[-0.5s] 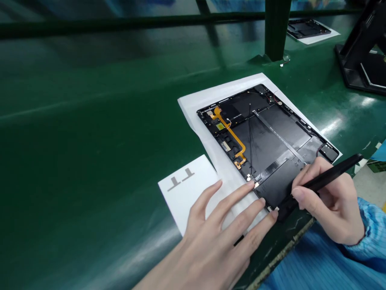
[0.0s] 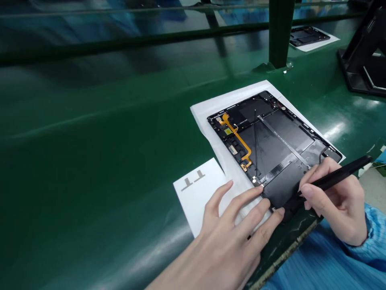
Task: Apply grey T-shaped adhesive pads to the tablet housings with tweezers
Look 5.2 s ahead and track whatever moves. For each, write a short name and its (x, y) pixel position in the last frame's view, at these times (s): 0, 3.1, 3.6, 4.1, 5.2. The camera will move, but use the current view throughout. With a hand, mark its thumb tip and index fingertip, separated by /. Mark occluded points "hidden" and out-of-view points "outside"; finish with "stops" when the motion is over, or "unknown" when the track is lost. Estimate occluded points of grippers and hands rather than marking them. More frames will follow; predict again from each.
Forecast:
black tweezers: (329, 180) (285, 156) (220, 96) hidden hidden
black tablet housing on white sheet: (308, 35) (308, 35) (308, 35) (308, 35) (241, 33)
left hand: (253, 236)/(284, 212) (142, 139)/(143, 128) (212, 199)/(225, 181) (199, 188)/(219, 172) (201, 189)/(220, 174)
right hand: (299, 188)/(306, 198) (278, 145)/(287, 155) (221, 98)/(226, 94) unknown

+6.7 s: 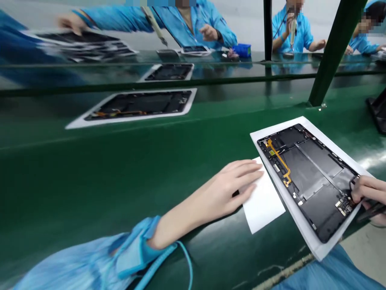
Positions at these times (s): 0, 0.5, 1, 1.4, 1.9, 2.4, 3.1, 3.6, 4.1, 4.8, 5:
black tweezers: (373, 211) (312, 143) (267, 143) (266, 144) (263, 144) (343, 168) (358, 209) (359, 209) (359, 206) (351, 203) (350, 201)
grey T-shaped adhesive pad: hidden hidden hidden hidden (262, 170) (309, 195) (309, 214) (309, 212) (311, 208) stops
left hand: (253, 186)/(266, 176) (266, 216)/(272, 192) (269, 210)/(282, 186) (270, 212)/(283, 185) (270, 211)/(283, 184) (267, 207)/(284, 204) (300, 227)/(302, 231) (300, 231)/(308, 230) (294, 230)/(308, 227) (300, 229)/(310, 228) (298, 225)/(310, 227)
right hand: (372, 209)/(356, 209) (286, 144)/(298, 167) (254, 147)/(262, 152) (257, 151)/(262, 153) (252, 152)/(261, 155) (319, 173)/(334, 181) (329, 200)/(343, 218) (328, 201)/(343, 220) (329, 203)/(338, 211) (316, 204)/(332, 213) (321, 199)/(337, 213)

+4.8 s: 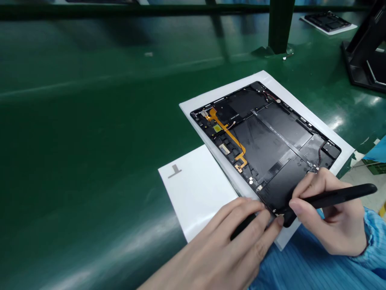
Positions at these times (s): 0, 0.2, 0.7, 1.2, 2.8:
black tweezers: (329, 198) (327, 193) (325, 193) (336, 206) (329, 180)
left hand: (263, 251)/(280, 228) (261, 245)/(280, 229) (246, 229)/(276, 216) (256, 232)/(279, 217) (275, 260)/(279, 230)
right hand: (285, 207)/(305, 217) (292, 197)/(312, 213) (290, 194)/(310, 213) (296, 209)/(314, 227) (298, 195)/(310, 197)

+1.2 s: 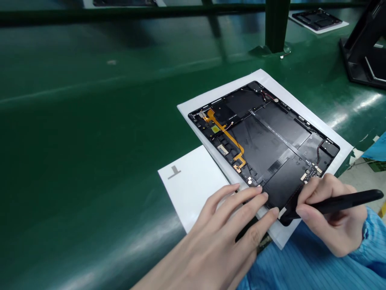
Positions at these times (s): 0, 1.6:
black tweezers: (335, 204) (327, 178)
left hand: (255, 230)/(279, 216) (274, 258)/(279, 228)
right hand: (295, 207)/(312, 225) (296, 193)/(308, 196)

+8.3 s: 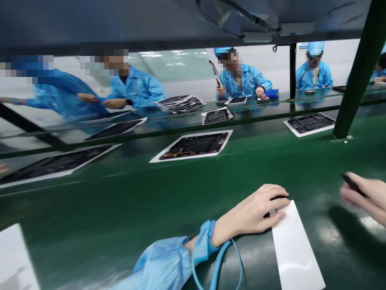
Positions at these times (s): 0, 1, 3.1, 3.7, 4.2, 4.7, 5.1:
black tweezers: (355, 186) hidden hidden outside outside (286, 184) (288, 184)
black tablet housing on white sheet: (311, 123) (303, 125) hidden (341, 202) (341, 207) stops
left hand: (284, 216)/(290, 208) (288, 221)/(292, 209) (290, 212)/(292, 204) (283, 228)/(289, 212) (297, 258)/(301, 230) (297, 272)/(311, 238) (299, 280)/(311, 239)
right hand: (340, 190)/(345, 201) (285, 132)/(289, 129) unknown

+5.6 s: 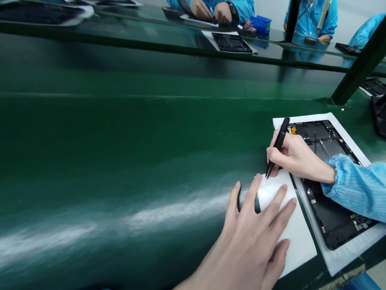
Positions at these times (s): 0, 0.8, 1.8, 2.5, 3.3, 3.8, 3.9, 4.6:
black tweezers: (277, 147) (340, 152) outside outside (382, 232) (378, 231) (378, 231) (381, 238)
grey T-shaped adhesive pad: hidden (309, 197) (331, 229) (332, 228) (330, 226) (335, 230) stops
left hand: (280, 241)/(295, 205) (275, 236)/(293, 202) (322, 253)/(328, 251) (305, 243)/(329, 243) (308, 269)/(320, 240) (299, 231)/(326, 227) stops
right hand: (266, 154)/(273, 157) (304, 166)/(328, 170) (357, 220)/(371, 249) (355, 221)/(372, 250) (345, 220)/(359, 240) (347, 215)/(363, 245) (345, 215)/(361, 244) (346, 230)/(357, 244)

